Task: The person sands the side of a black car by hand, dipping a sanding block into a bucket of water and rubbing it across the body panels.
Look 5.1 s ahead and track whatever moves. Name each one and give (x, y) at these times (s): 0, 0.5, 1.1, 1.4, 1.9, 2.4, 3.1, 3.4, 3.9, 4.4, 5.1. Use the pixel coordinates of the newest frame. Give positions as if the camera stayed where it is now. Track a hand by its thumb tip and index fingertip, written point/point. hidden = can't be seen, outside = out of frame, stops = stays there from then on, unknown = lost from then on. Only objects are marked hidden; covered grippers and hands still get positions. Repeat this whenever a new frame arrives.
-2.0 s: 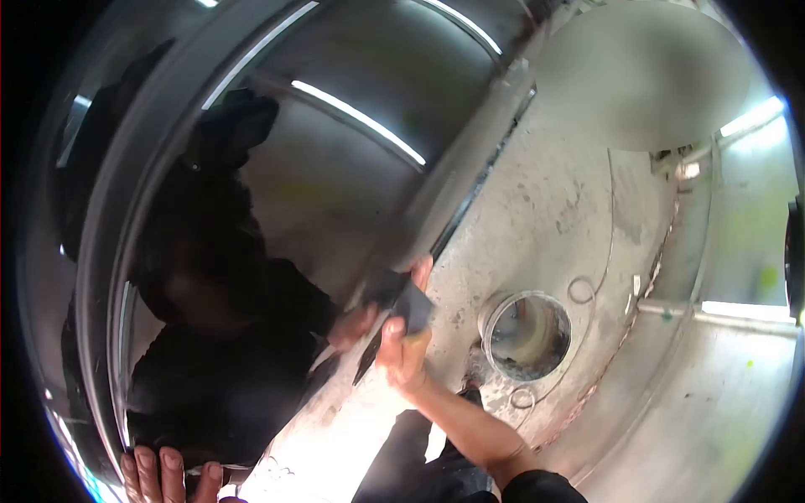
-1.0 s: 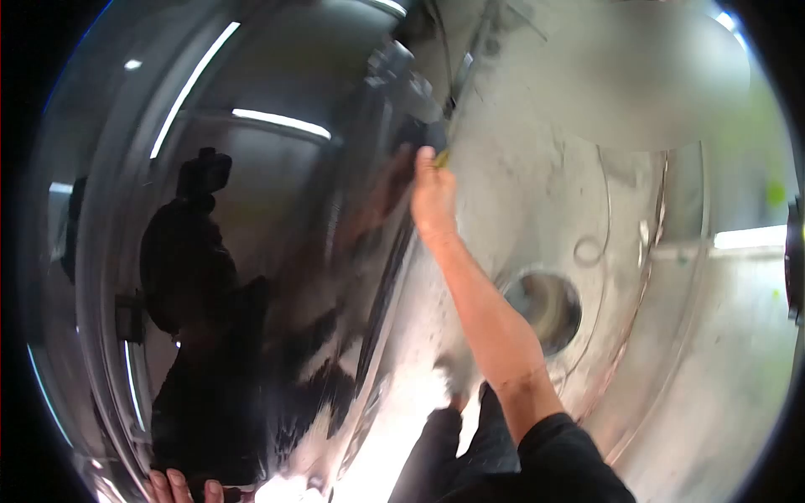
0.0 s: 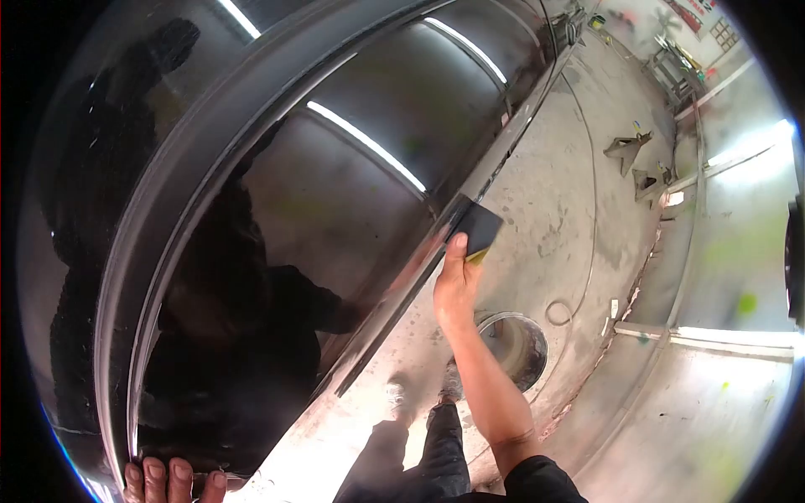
sanding block wrapped in dark gray sandpaper: (475, 230) (494, 196) (467, 233) (489, 206) (469, 210) (487, 187) (484, 198) (524, 195) (485, 231) (522, 167) (524, 163)
left hand: outside/(222, 475) outside/(237, 471) outside/(226, 463) outside/(232, 463) (266, 502)/(250, 463) outside/(237, 468) outside/(228, 479) outside/(234, 480) (241, 502)/(220, 473) outside/(223, 492) unknown
right hand: (466, 226)/(445, 233) (482, 199)/(485, 199) (456, 240)/(469, 226) (476, 218)/(477, 210) (457, 226)/(480, 200) (480, 196)/(495, 177) (487, 208)/(497, 180) (515, 197)/(513, 195) (469, 226)/(470, 227) (507, 162)/(507, 166) (507, 161)/(508, 164)

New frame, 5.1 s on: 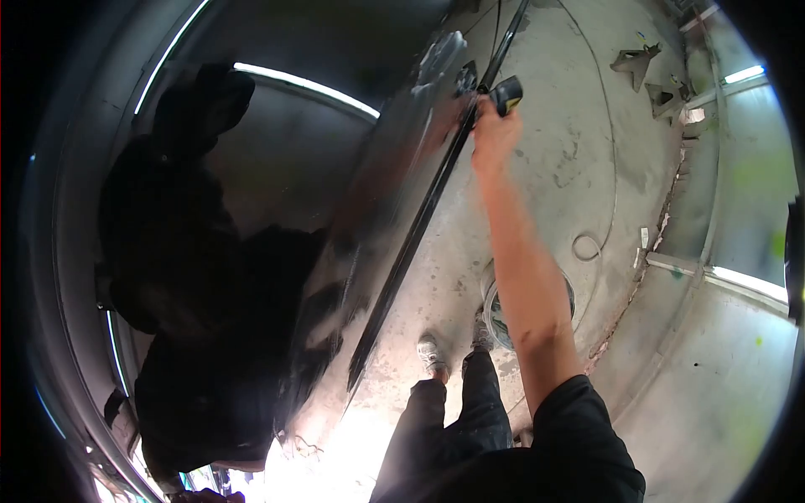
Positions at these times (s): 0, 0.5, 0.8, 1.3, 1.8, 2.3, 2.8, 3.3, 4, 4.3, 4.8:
sanding block wrapped in dark gray sandpaper: (503, 97) (501, 102) (502, 95) (499, 104) (503, 98) (495, 110) (497, 96) (495, 93) (413, 273) (451, 186) (468, 151)
right hand: (480, 99)/(483, 102) (478, 107)/(481, 111) (480, 100)/(482, 105) (479, 104)/(480, 110) (480, 102)/(482, 102) (474, 106)/(474, 110) (472, 109)/(474, 112) (474, 101)/(475, 108) (397, 272)/(404, 268) (425, 201)/(435, 202) (445, 154)/(452, 158)

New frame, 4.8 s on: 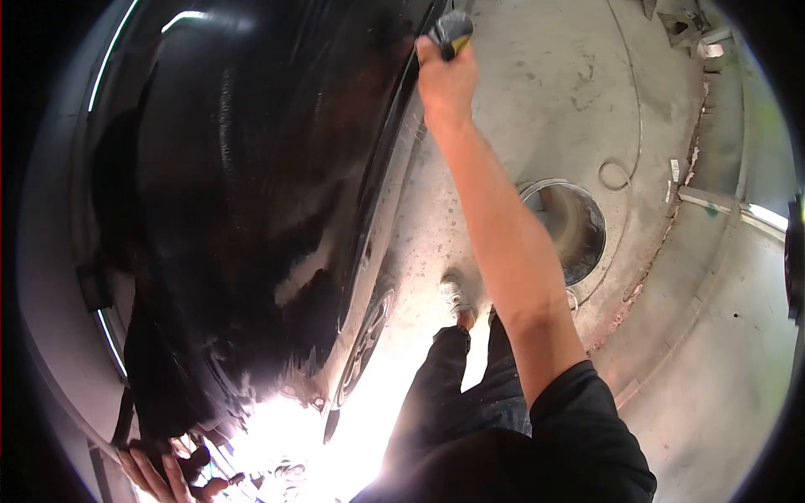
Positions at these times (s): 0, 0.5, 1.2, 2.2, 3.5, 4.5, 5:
sanding block wrapped in dark gray sandpaper: (450, 34) (536, 225) (557, 236) hidden (401, 194) (287, 348) (303, 304)
left hand: (218, 485)/(158, 450) (397, 347)/(367, 302) (486, 43)/outside (370, 280)/(353, 248) (409, 229)/(403, 186) (178, 439)/(110, 377) (186, 458)/(117, 402)
right hand: (422, 39)/(433, 46) (530, 230)/(530, 235) (559, 242)/(562, 246) (553, 222)/(556, 217) (414, 187)/(408, 194) (275, 368)/(296, 309) (278, 344)/(315, 266)

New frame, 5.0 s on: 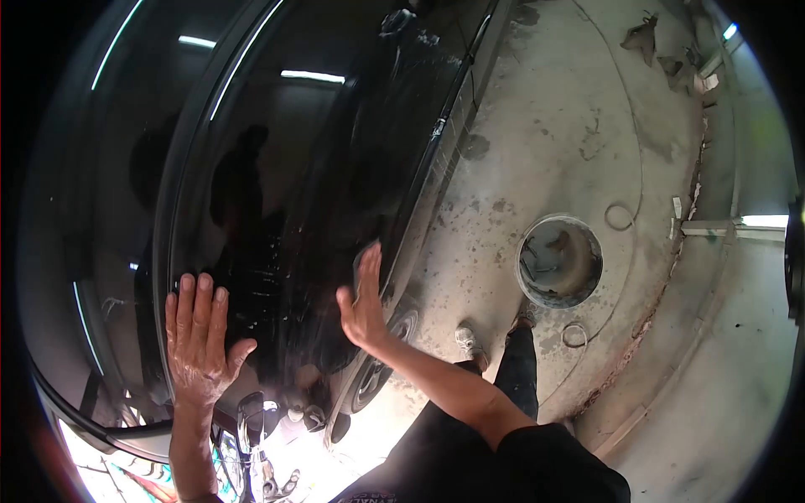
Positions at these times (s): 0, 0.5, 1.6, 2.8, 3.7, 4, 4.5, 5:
sanding block wrapped in dark gray sandpaper: (361, 268) (399, 182) (334, 262) (289, 332) (314, 150) (387, 10) (370, 41) (399, 42)
right hand: (340, 289)/(372, 248) (391, 194)/(409, 165) (322, 278)/(342, 227) (295, 347)/(283, 296) (302, 184)/(336, 125) (377, 16)/(404, 5) (354, 51)/(393, 25) (375, 58)/(403, 40)

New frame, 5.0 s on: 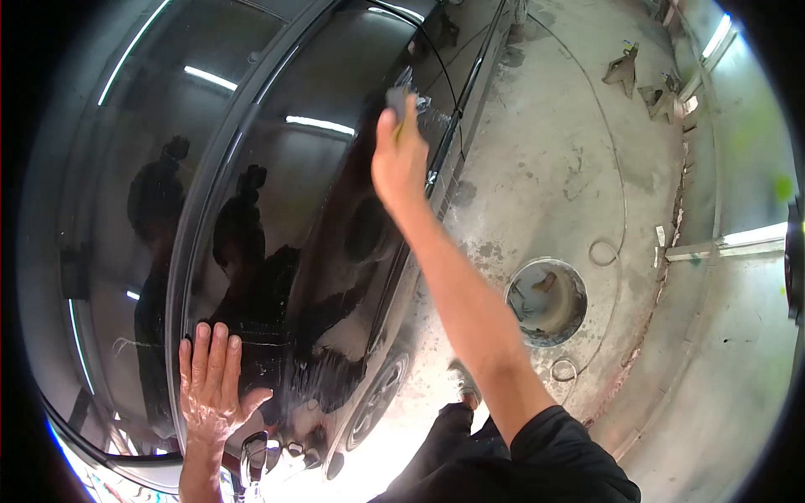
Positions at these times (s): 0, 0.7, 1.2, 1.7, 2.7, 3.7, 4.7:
sanding block wrapped in dark gray sandpaper: (398, 108) (386, 159) (423, 114) (427, 125) (312, 362) (345, 356) (389, 342)
right hand: (376, 124)/(401, 105) (377, 167)/(402, 137) (410, 124)/(426, 115) (414, 130)/(430, 120) (308, 375)/(312, 333) (332, 369)/(353, 334) (383, 345)/(394, 324)

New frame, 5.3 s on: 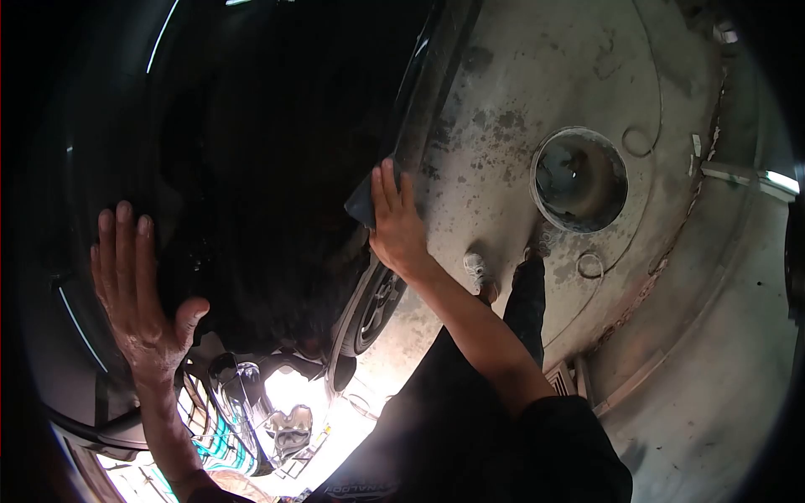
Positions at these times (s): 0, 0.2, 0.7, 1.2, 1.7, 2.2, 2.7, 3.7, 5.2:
sanding block wrapped in dark gray sandpaper: (365, 201) (398, 92) (433, 4) outside outside outside outside outside (700, 255)
left hand: (205, 305)/(144, 218) (205, 305)/(144, 222) (203, 308)/(143, 231) (201, 312)/(146, 241) (200, 311)/(146, 243) (195, 306)/(146, 237) (198, 304)/(146, 240) (200, 306)/(148, 242) (324, 296)/(293, 239)
right hand: (372, 217)/(381, 168) (400, 114)/(413, 65) (438, 20)/outside outside outside (455, 6)/outside (445, 11)/outside outside (696, 257)/(694, 247)

